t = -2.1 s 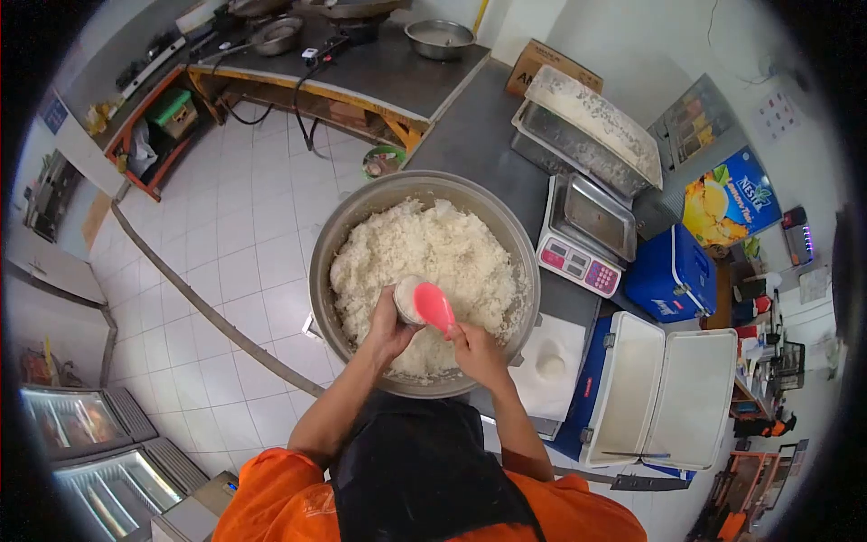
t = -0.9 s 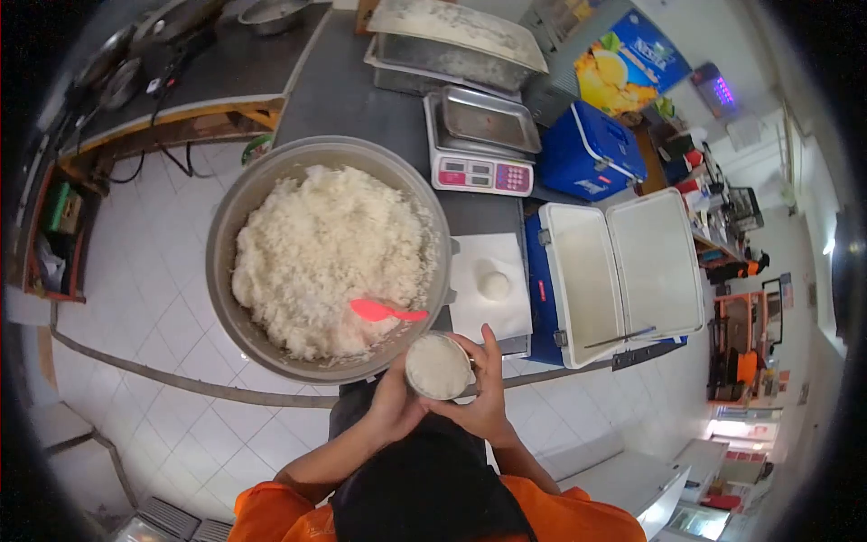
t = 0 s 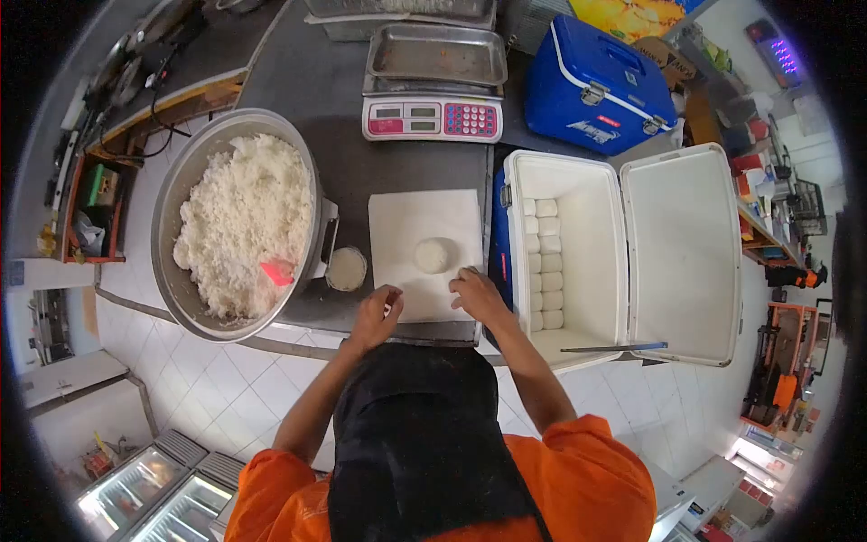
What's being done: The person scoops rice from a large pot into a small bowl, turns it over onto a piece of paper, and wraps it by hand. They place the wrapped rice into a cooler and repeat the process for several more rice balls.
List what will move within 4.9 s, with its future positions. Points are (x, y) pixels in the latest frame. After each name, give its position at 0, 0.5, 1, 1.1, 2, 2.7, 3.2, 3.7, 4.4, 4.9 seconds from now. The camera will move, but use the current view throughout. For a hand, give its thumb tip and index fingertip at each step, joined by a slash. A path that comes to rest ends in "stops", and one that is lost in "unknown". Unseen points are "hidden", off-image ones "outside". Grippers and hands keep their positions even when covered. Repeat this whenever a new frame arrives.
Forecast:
white wrapping paper: (425, 255) (428, 253) (427, 252) (427, 249) (431, 227) (430, 255) (432, 258) (432, 256) (429, 258) (442, 259)
left hand: (400, 301)/(396, 295) (426, 312)/(406, 285) (406, 283)/(402, 280) (407, 267)/(404, 264) (441, 281)/(436, 255) (425, 279)/(428, 260) (422, 274)/(426, 259) (406, 259)/(407, 253) (406, 270)/(413, 256) (429, 276)/(433, 261)
right hand: (455, 293)/(458, 286) (455, 281)/(457, 282) (453, 290)/(453, 284) (455, 287)/(456, 281) (446, 231)/(451, 220) (442, 274)/(442, 266) (442, 274)/(443, 264) (453, 269)/(455, 261) (436, 284)/(447, 250) (432, 267)/(458, 250)

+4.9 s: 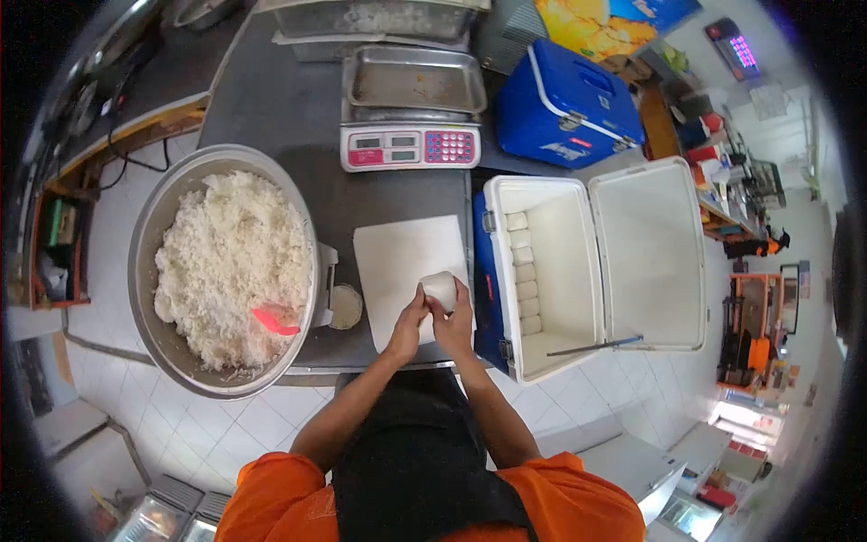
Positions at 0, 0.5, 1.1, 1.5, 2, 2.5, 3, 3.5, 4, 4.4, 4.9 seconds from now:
pink rice paddle: (271, 321) (271, 321) (271, 321) (271, 321) (271, 321) (271, 321) (271, 321) (271, 321) (271, 321) (264, 322) (157, 288)
small bowl: (344, 306) (344, 306) (344, 306) (344, 306) (344, 306) (344, 306) (376, 325) (419, 270) (339, 388) (241, 415) (183, 380)
rice ball: (439, 290) (533, 308) (521, 222) (501, 221) hidden hidden hidden hidden hidden hidden hidden
white wrapping paper: (439, 290) (535, 307) (523, 221) (502, 220) (504, 220) hidden hidden hidden hidden hidden hidden
rice ball: (344, 306) (344, 306) (344, 306) (344, 306) (344, 306) (344, 306) (376, 324) (419, 269) stops
left hand: (429, 308)/(428, 291) (525, 290)/(524, 283) (504, 234)/(493, 219) (497, 249)/(484, 234) (566, 278)/(556, 256) (365, 373)/(371, 373) (346, 310)/(374, 309) (435, 289)/(432, 267) (340, 383)/(332, 372) (222, 416)/(234, 402) (179, 374)/(174, 373)
right hand: (430, 298)/(452, 279) (527, 327)/(543, 294) (523, 222)/(528, 218) (484, 221)/(492, 210) (514, 228)/(509, 226) (383, 328)/(398, 278) (366, 347)/(397, 299) (474, 375)/(513, 358) (439, 358)/(442, 352) (269, 325)/(271, 316) (156, 294)/(161, 288)

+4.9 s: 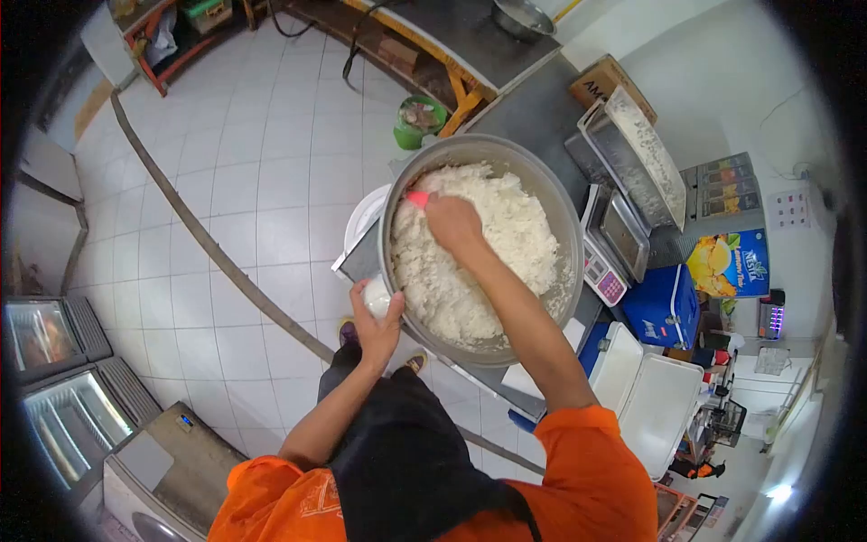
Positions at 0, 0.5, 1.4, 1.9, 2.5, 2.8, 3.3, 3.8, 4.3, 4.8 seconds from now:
pink rice paddle: (419, 199) (427, 224) (445, 306) (473, 285) (476, 308) (509, 267) (506, 273) (459, 317) (460, 324) (492, 256)
small bowl: (378, 298) (378, 297) (377, 295) (385, 316) (368, 301) (460, 285) (490, 267) (448, 260) (429, 270) (461, 274)
left hand: (399, 294)/(371, 282) (401, 297)/(373, 280) (396, 294)/(370, 279) (404, 309)/(373, 297) (387, 295)/(370, 282) (444, 259)/(453, 255) (477, 246)/(501, 246) (426, 238)/(453, 232) (408, 248)/(434, 240) (440, 250)/(460, 247)
right hand: (436, 210)/(438, 209) (454, 237)/(448, 222) (459, 307)/(471, 310) (502, 293)/(487, 279) (483, 311)/(487, 317) (531, 273)/(529, 281) (542, 294)/(531, 286) (490, 320)/(479, 311) (489, 317)/(474, 316) (528, 276)/(518, 257)

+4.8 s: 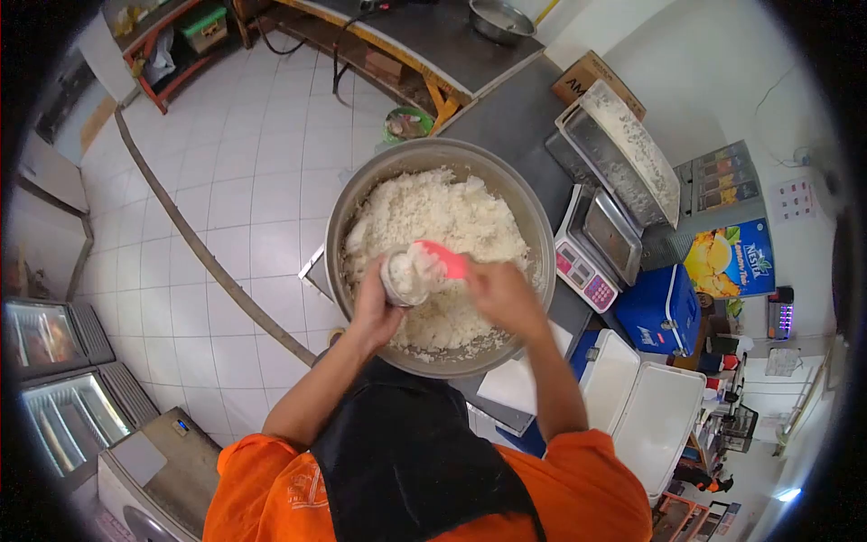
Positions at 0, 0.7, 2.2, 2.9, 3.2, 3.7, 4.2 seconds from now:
pink rice paddle: (446, 260) (458, 277) (432, 283) (444, 312) stops
small bowl: (404, 279) (429, 277) (424, 287) (470, 354) (484, 391) (486, 354) (486, 354)
white wrapping paper: (516, 379) (516, 379) (516, 379) (516, 379) (516, 379) (516, 379) (530, 360)
left hand: (379, 255)/(403, 251) (416, 255)/(440, 258) (420, 257)/(441, 264) (447, 312)/(479, 327) (454, 401)/(467, 387) (515, 417)/(511, 406) (513, 396)/(513, 380)
right hand: (470, 279)/(462, 259) (486, 302)/(475, 292) (464, 300)/(462, 302) (447, 379)/(534, 330) (470, 401)/(519, 383) (533, 399)/(541, 394) (538, 390)/(537, 390)

